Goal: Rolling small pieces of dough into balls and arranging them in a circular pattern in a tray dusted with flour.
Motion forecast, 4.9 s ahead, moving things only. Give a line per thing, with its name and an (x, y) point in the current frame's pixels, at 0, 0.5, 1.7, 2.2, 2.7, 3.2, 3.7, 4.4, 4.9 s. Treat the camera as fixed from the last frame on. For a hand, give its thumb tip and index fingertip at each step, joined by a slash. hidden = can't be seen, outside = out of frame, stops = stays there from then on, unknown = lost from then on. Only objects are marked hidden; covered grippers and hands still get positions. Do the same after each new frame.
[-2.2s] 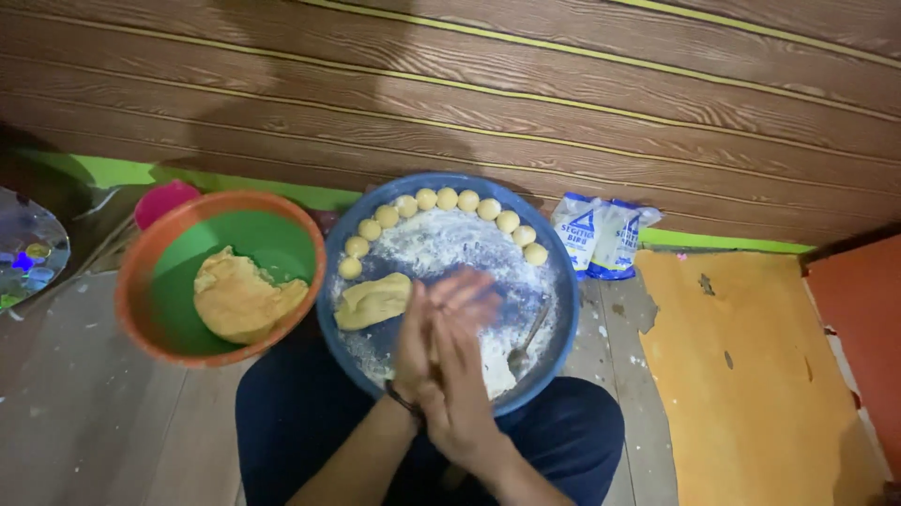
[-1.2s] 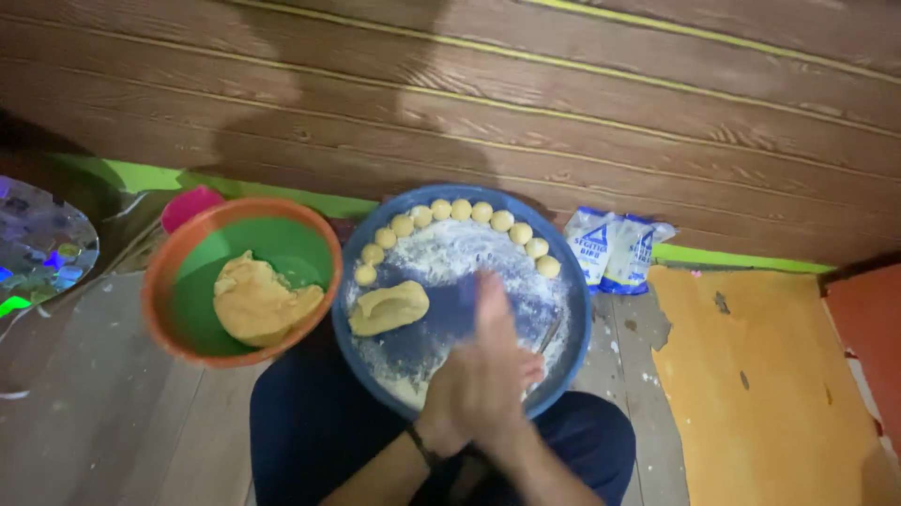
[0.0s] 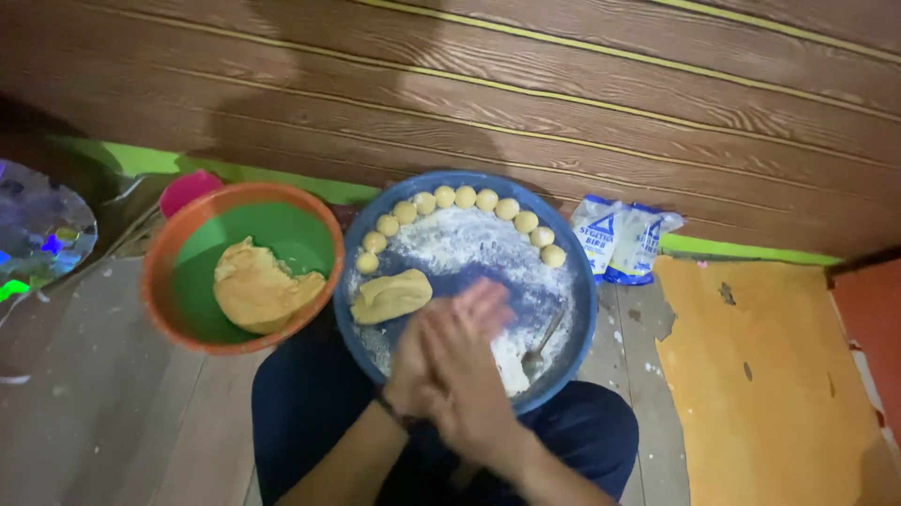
small yellow dough ball: hidden hidden (471, 363) hidden hidden hidden hidden (457, 356) (437, 339)
left hand: (430, 294)/(487, 278) (440, 313)/(465, 319) (473, 337)/(484, 339) (453, 329)/(479, 343) (435, 305)/(471, 297) (444, 334)/(473, 313) (458, 329)/(499, 328) (453, 326)/(471, 327) (436, 309)/(457, 317)
right hand: (424, 390)/(424, 320) (419, 395)/(428, 325) (471, 339)/(474, 285) (463, 334)/(465, 280) (439, 350)/(440, 292) (422, 381)/(421, 320) (429, 362)/(425, 308) (442, 365)/(445, 307) (458, 355)/(473, 298)

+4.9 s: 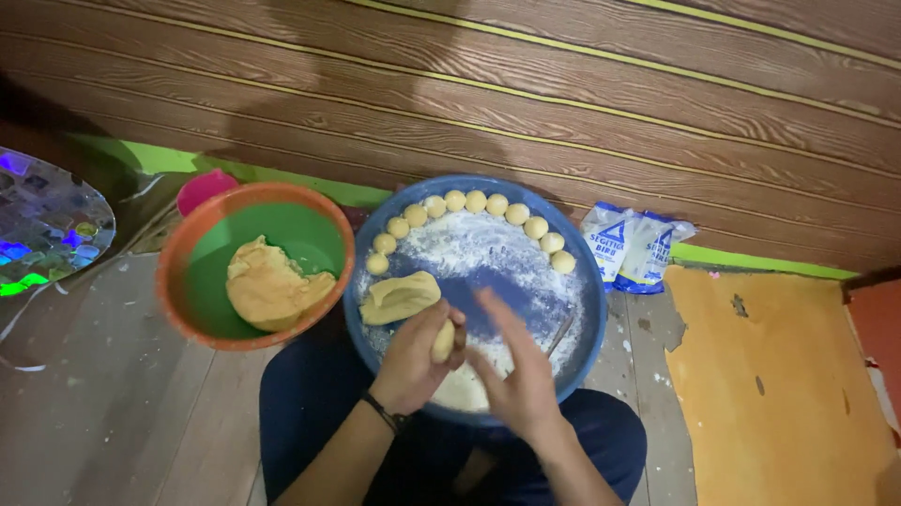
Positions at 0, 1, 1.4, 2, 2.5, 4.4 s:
left hand: (443, 311)/(464, 318) (441, 327)/(468, 321) (440, 308)/(478, 312) (458, 328)/(478, 309) (456, 322)/(468, 304) (432, 310)/(471, 306)
right hand: (464, 357)/(479, 300) (456, 346)/(454, 293) (447, 366)/(454, 314) (452, 371)/(451, 324) (446, 376)/(447, 318) (435, 354)/(432, 298)

